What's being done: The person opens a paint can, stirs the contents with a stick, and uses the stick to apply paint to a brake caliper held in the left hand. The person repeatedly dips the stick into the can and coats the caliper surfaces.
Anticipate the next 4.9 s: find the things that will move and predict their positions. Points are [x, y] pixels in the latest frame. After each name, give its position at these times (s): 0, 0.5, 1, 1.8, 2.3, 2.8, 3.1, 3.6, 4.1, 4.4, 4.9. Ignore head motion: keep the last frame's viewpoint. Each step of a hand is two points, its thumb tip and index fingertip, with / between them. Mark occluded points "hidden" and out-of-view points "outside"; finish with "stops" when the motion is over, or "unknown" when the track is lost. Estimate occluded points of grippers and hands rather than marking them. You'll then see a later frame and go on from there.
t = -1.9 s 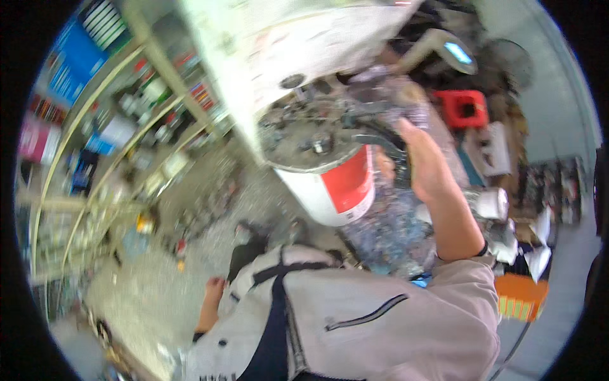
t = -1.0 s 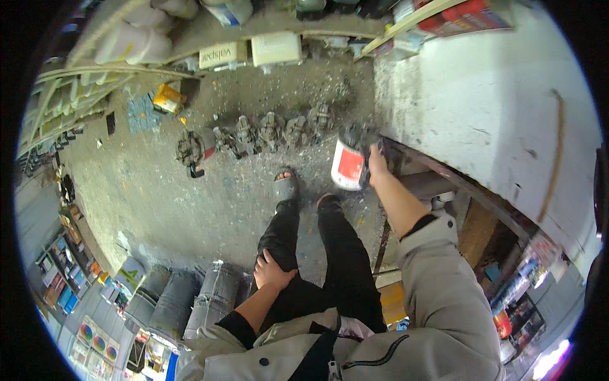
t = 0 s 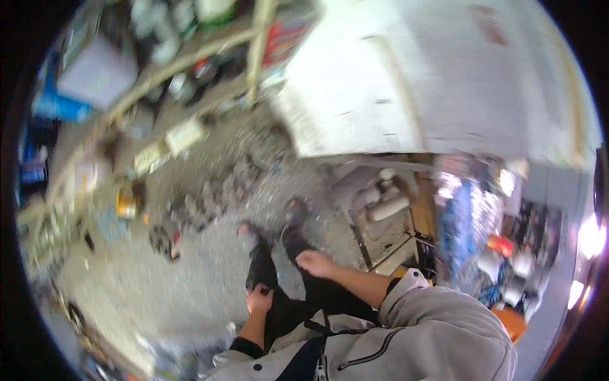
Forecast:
left hand: [272, 292]/[265, 289] [203, 257]/[203, 260] [289, 322]/[287, 321] outside/[388, 380] [401, 374]/[399, 372] outside outside outside outside outside/[295, 380] [270, 337]/[251, 327]
right hand: [298, 261]/[298, 261] [363, 305]/[359, 301] [357, 366]/[351, 359] outside outside outside outside outside [382, 372]/[385, 366] [353, 350]/[359, 342] [305, 313]/[315, 307]

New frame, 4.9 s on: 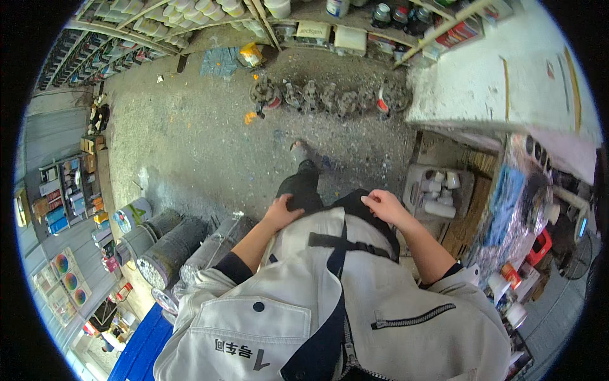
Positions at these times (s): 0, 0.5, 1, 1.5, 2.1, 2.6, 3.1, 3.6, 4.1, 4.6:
small blue-and-white paint can: [294, 96] [294, 96] [294, 98] [292, 115] [339, 122] [432, 198] [508, 278] [506, 264] [493, 267] hidden
grimy mixing lid with handle and stirrer: [292, 92] [292, 92] [293, 94] [290, 99] [354, 92] [475, 188] [514, 284] [510, 269] [514, 268] hidden
left hand: [302, 212]/[289, 195] [310, 208]/[290, 195] [311, 203]/[297, 198] [307, 192]/[295, 187] [293, 136]/[310, 150] [389, 182]/[401, 161] [427, 257]/[436, 250] [434, 235]/[434, 231] [384, 250]/[389, 247] [296, 323]/[296, 316]
right hand: [362, 198]/[368, 205] [322, 140]/[328, 149] [296, 119]/[304, 117] [307, 99]/[302, 111] [406, 112]/[392, 135] [487, 238]/[453, 248] [495, 272]/[488, 269] [487, 255]/[485, 256] [298, 285]/[294, 279] [173, 276]/[169, 268]

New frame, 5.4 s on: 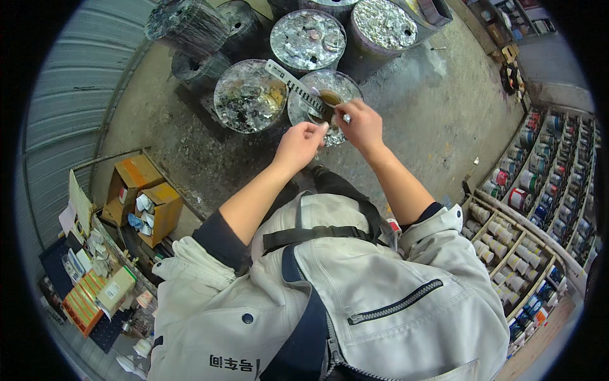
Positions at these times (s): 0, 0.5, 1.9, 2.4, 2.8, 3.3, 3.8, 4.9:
small dark cleaning brush: [339, 114] [335, 124] [343, 121] [344, 121] [342, 121] [339, 121] [336, 119] [327, 125]
left hand: [326, 128]/[321, 134] [320, 111]/[314, 121] [295, 124]/[299, 130] [295, 125]/[300, 132] [318, 117]/[317, 127] [301, 115]/[305, 125] [297, 118]/[302, 126] [315, 126]/[313, 121]
right hand: [339, 114]/[341, 113] [328, 130]/[338, 118] [355, 134]/[348, 139] [353, 129]/[349, 134] [340, 117]/[342, 118] [353, 130]/[349, 127] [350, 133]/[346, 129] [341, 117]/[344, 118]

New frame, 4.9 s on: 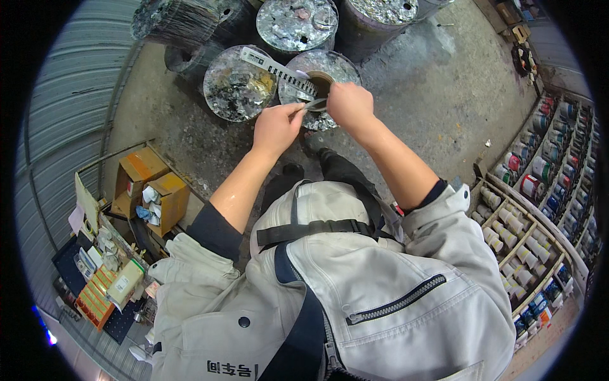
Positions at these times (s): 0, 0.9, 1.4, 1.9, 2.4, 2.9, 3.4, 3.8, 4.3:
flat gray stir stick: [312, 104] [309, 100] [298, 111] [302, 106] [300, 107] [301, 107] [302, 113] [277, 121] [188, 228]
small dark cleaning brush: [320, 109] [321, 108] [321, 117] [317, 113] [334, 106] [317, 117] [338, 101] hidden hidden
left hand: [304, 111]/[302, 105] [308, 108]/[299, 95] [280, 122]/[279, 121] [282, 118]/[280, 117] [279, 119]/[280, 118] [279, 121]/[278, 119] [284, 126]/[281, 125] [265, 139]/[264, 139] [200, 243]/[203, 238]
right hand: [333, 100]/[338, 100] [332, 103]/[335, 105] [337, 127]/[334, 123] [340, 127]/[334, 123] [352, 121]/[348, 115] [339, 131]/[334, 129] [352, 111]/[351, 107] [350, 92]/[358, 77] [149, 160]/[145, 157]

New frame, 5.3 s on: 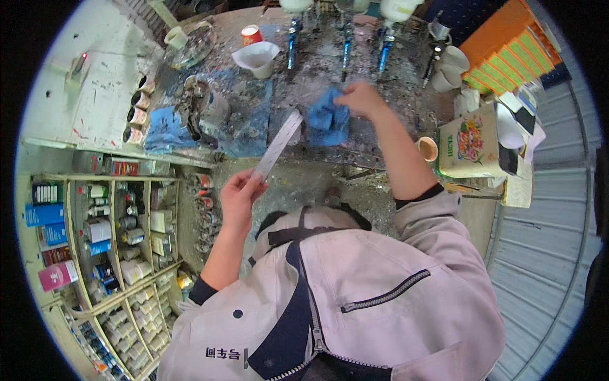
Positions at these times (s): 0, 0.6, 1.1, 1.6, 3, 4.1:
flat gray stir stick: [278, 146] [253, 140] [264, 141] [279, 138] [224, 87] [217, 93]
crumpled blue rag: [328, 118] [242, 116] [279, 122] [292, 116] [312, 84] [312, 84]
left hand: [256, 176]/[256, 172] [252, 147]/[251, 144] [249, 145]/[249, 141] [259, 148]/[259, 144] [191, 111]/[187, 106] [196, 132]/[183, 109]
right hand: [338, 102]/[345, 97] [241, 126]/[249, 121] [274, 127]/[285, 129] [301, 101]/[313, 115] [216, 100]/[226, 91] [223, 101]/[226, 89]

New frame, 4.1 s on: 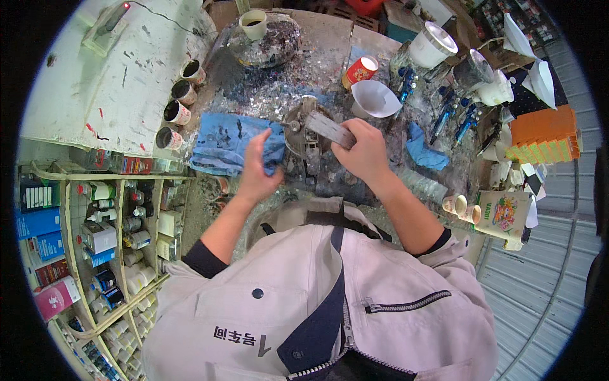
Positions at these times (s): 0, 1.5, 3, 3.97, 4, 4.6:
small blue-and-white paint can: [308, 136] [310, 140] [277, 125] [263, 125] [262, 126] [256, 108]
grimy mixing lid with handle and stirrer: [307, 126] [311, 129] [299, 58] [250, 59] [249, 59] [230, 73]
flat gray stir stick: [329, 130] [328, 178] [361, 135] [310, 120] [310, 121] [237, 166]
left hand: [281, 163]/[270, 130] [320, 160]/[302, 126] [283, 158]/[266, 113] [265, 151]/[247, 118] [262, 152]/[245, 121] [236, 145]/[236, 132]
right hand: [336, 143]/[342, 129] [323, 187]/[333, 170] [335, 116]/[334, 114] [276, 109]/[280, 108] [274, 111]/[279, 109] [230, 156]/[244, 128]

